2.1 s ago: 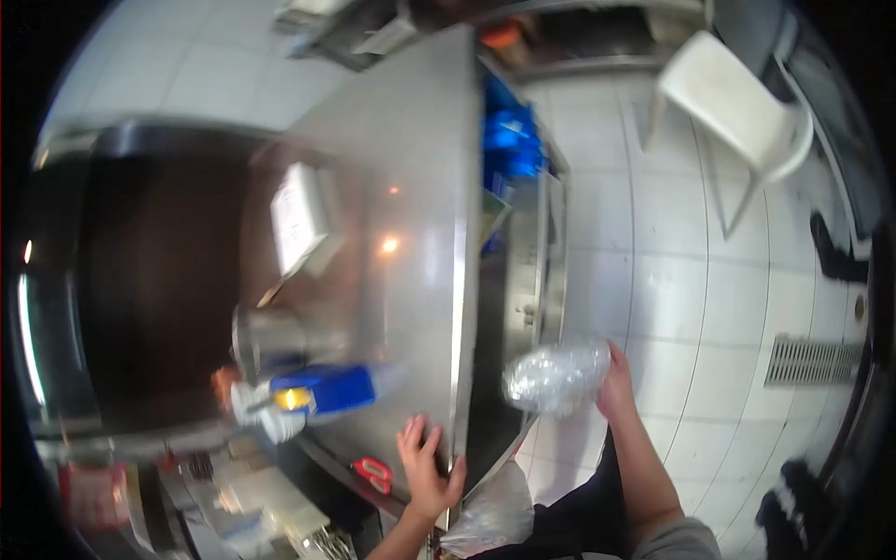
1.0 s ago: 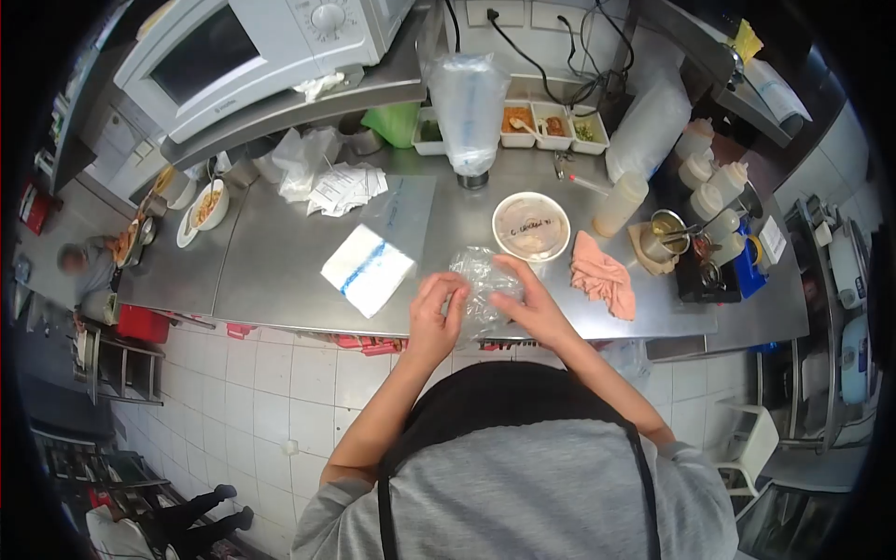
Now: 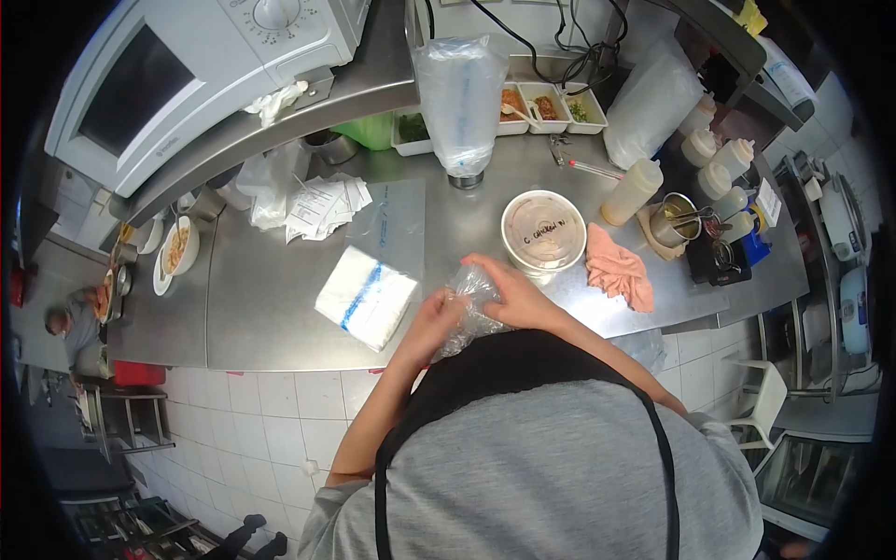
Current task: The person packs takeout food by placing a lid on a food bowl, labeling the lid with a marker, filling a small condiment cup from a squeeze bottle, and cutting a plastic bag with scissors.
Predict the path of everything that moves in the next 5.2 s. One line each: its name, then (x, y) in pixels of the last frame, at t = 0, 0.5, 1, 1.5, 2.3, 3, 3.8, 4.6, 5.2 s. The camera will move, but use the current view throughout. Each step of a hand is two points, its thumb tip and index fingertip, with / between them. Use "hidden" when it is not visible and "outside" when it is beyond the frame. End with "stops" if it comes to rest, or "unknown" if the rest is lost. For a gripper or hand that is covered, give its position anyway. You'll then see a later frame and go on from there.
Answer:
clear plastic wrapper: (472, 301) (464, 302) (468, 291) (472, 309) (472, 290) (481, 298) (464, 287) (473, 271) (510, 248)
stack of translucent condiment cups: hidden hidden (497, 255) (473, 261) (498, 253) (525, 260) (457, 231) (472, 229) (458, 216)
stack of translucent condiment cups: hidden hidden hidden hidden (470, 271) (480, 280) hidden hidden (452, 236)
left hand: (458, 297)/(462, 297) (444, 276)/(462, 267) (399, 309)/(409, 309) (485, 279)/(463, 233) (442, 296)/(437, 296) (444, 260)/(450, 260) (424, 252)/(447, 246) (462, 260)/(475, 248) (435, 240)/(464, 233)
right hand: (490, 303)/(469, 258) (486, 306)/(480, 246) (497, 277)/(503, 249) (497, 300)/(492, 259) (499, 285)/(505, 250) (507, 287)/(509, 247) (500, 300)/(499, 233) (483, 237)/(494, 230) (539, 194)/(537, 191)

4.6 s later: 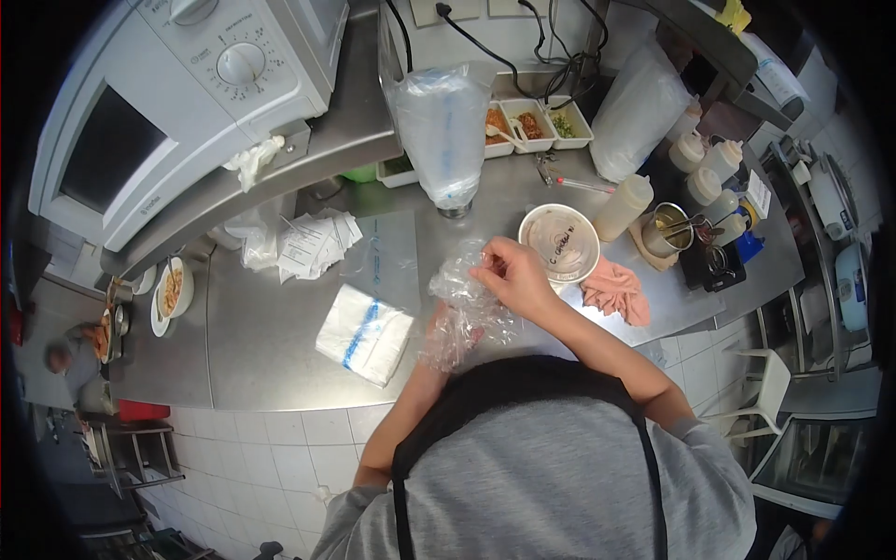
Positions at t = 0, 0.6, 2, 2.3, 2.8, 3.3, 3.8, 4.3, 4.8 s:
clear plastic wrapper: (469, 308) (504, 285) (640, 354) hidden hidden hidden hidden hidden hidden
stack of translucent condiment cups: (465, 266) (450, 248) (451, 245) (451, 245) (451, 245) hidden hidden hidden (401, 208)
stack of translucent condiment cups: hidden (445, 267) (440, 270) (440, 270) (440, 270) (444, 263) (442, 261) (444, 259) (377, 224)
small clear condiment cup: hidden hidden hidden hidden hidden hidden (440, 238) (446, 230) (465, 234)
left hand: (457, 298)/(469, 283) (429, 274)/(457, 264) (633, 360)/(628, 357) (657, 365)/(656, 357) (463, 277)/(412, 266) (459, 273)/(424, 250) (465, 272)/(430, 250) (459, 272)/(429, 245) (392, 243)/(374, 217)
right hand: (477, 275)/(487, 267) (530, 227)/(527, 225) (617, 361)/(615, 350) (604, 362)/(600, 350) (620, 315)/(610, 305) (444, 274)/(432, 243) (444, 259)/(436, 226) (454, 231)/(447, 210) (475, 241)/(464, 215)

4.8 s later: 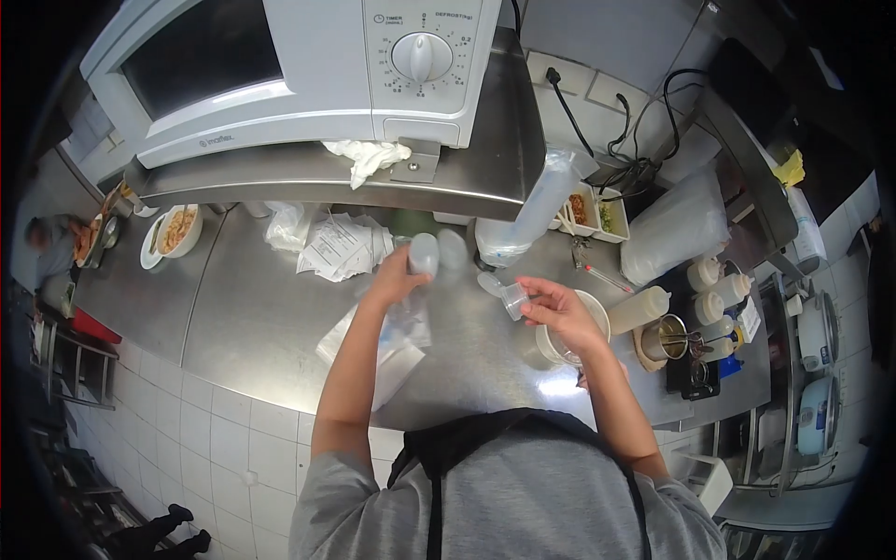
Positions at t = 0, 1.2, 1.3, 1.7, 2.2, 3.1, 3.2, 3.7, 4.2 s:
stack of translucent condiment cups: (423, 255) (443, 233) stops
small clear condiment cup: (514, 300) (495, 295) (497, 296) (504, 306) (519, 334) (513, 336) (520, 334) (515, 347) (458, 262)
left hand: (428, 277)/(419, 246) (482, 314)/(480, 310) (484, 313)/(479, 311) (491, 323)/(488, 320) (501, 342)/(502, 341) (495, 344)/(495, 340) (485, 326)/(484, 317) (449, 224)/(438, 191) (381, 196)/(378, 187)
right hand: (523, 310)/(516, 282) (496, 318)/(504, 278) (495, 319)/(502, 280) (502, 328)/(506, 289) (521, 355)/(522, 308) (512, 355)/(511, 315) (518, 354)/(515, 318) (513, 363)/(510, 329) (451, 276)/(453, 250)

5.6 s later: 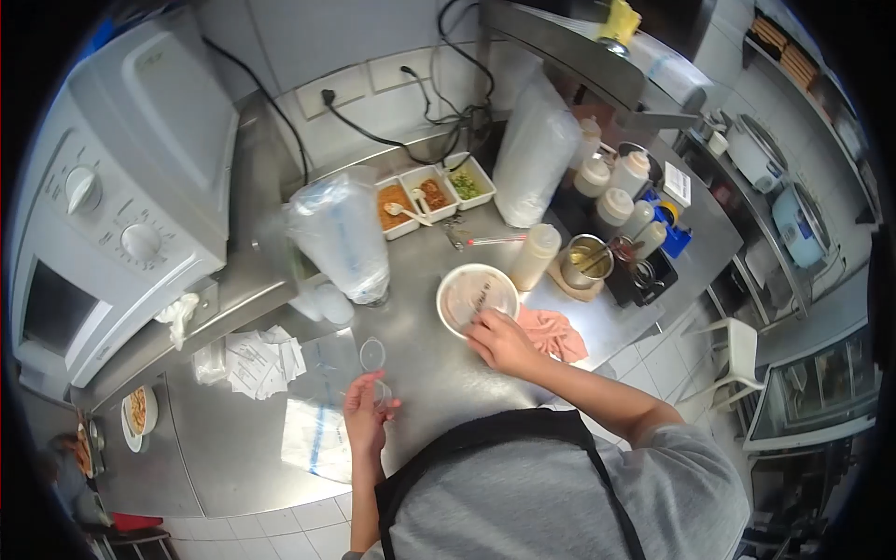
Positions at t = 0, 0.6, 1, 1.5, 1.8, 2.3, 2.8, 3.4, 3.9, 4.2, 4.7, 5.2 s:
small clear condiment cup with hinged lid: (377, 393) (447, 345) (462, 346) (472, 346) (473, 343) (475, 343) (482, 345) (491, 341) stops
white paper bowl with labeled lid: (477, 301) (465, 253) stops
squeeze bottle of yellowish sauce: (535, 256) (522, 256) (506, 298) (512, 294) (512, 292) (514, 290) (523, 291) (534, 289) stops
left hand: (364, 381)/(372, 376) (467, 354)/(436, 320) (478, 353)/(444, 316) (487, 354)/(460, 320) (487, 353)/(461, 322) (490, 353)/(464, 325) (496, 354)/(470, 326) (503, 349)/(478, 323) (508, 348)/(483, 325) stops
right hand: (469, 341)/(467, 331) (509, 276)/(520, 240) (511, 300)/(491, 291) (512, 297)/(493, 291) (509, 298)/(491, 293) (511, 295)/(492, 292) (521, 297)/(503, 292) (532, 295)/(516, 290) stops

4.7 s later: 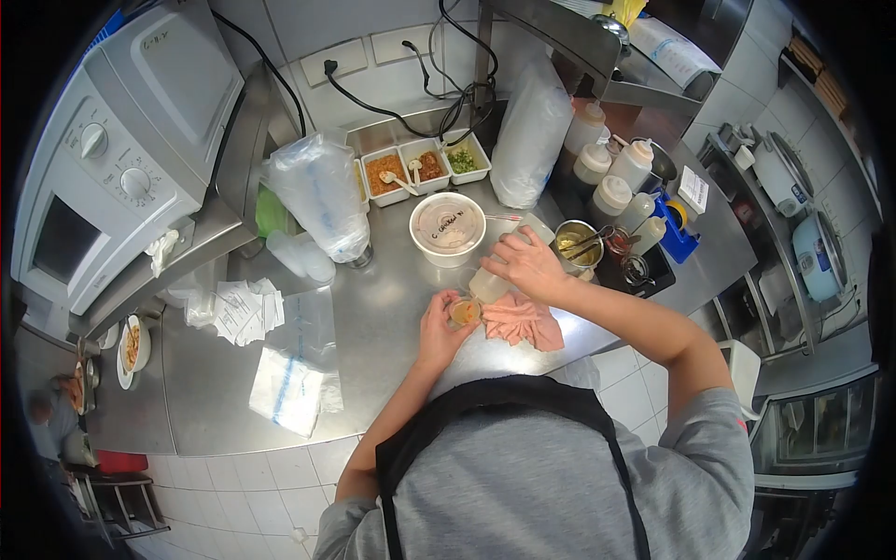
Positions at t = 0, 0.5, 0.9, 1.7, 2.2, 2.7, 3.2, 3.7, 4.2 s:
squeeze bottle of yellowish sauce: (508, 262) (507, 263) (510, 263) (512, 260) (512, 264) (510, 265) (516, 264) (531, 265) (694, 230)
left hand: (477, 323)/(455, 296) (479, 323)/(457, 296) (479, 323)/(457, 297) (478, 322)/(458, 298) (478, 327)/(459, 297) (467, 317)/(460, 311) (466, 317)/(461, 313) (466, 318)/(465, 312) (479, 319)/(472, 307)
right hand: (505, 271)/(489, 263) (505, 275)/(486, 266) (507, 271)/(489, 262) (511, 275)/(490, 262) (514, 277)/(490, 263) (513, 279)/(488, 264) (517, 275)/(498, 260) (538, 279)/(524, 245) (675, 228)/(701, 219)

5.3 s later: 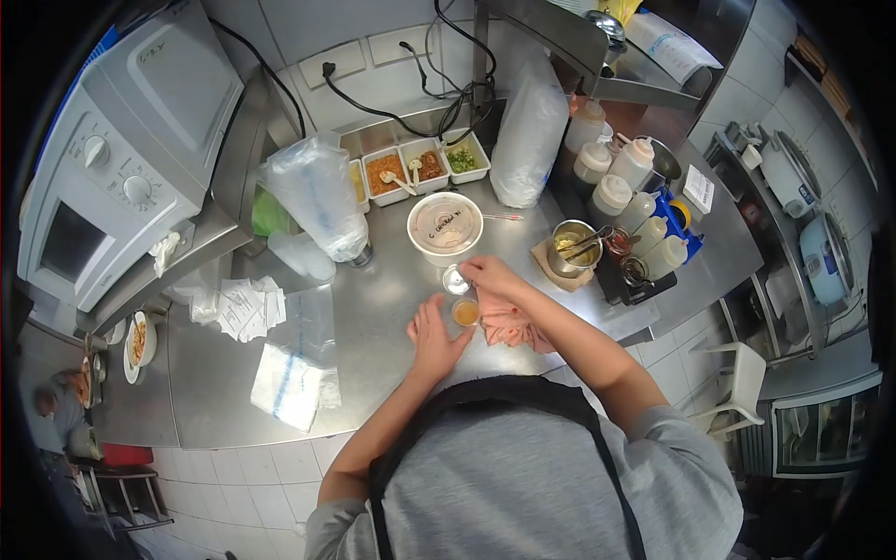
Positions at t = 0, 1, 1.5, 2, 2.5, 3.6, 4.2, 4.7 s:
small clear condiment cup with hinged lid: (465, 312) (460, 310) (456, 312) (459, 310) (459, 311) (432, 323) stops
left hand: (471, 331)/(446, 295) (452, 313)/(445, 298) (456, 313)/(450, 302) (455, 314)/(450, 303) (456, 313)/(452, 303) (437, 331)/(434, 320) (424, 334)/(429, 319) (426, 334)/(428, 323)
right hand: (461, 268)/(461, 271) (462, 307)/(468, 305) (459, 308)/(468, 307) (463, 302)/(473, 301) (463, 303)/(470, 300) (426, 336)/(431, 322) stops

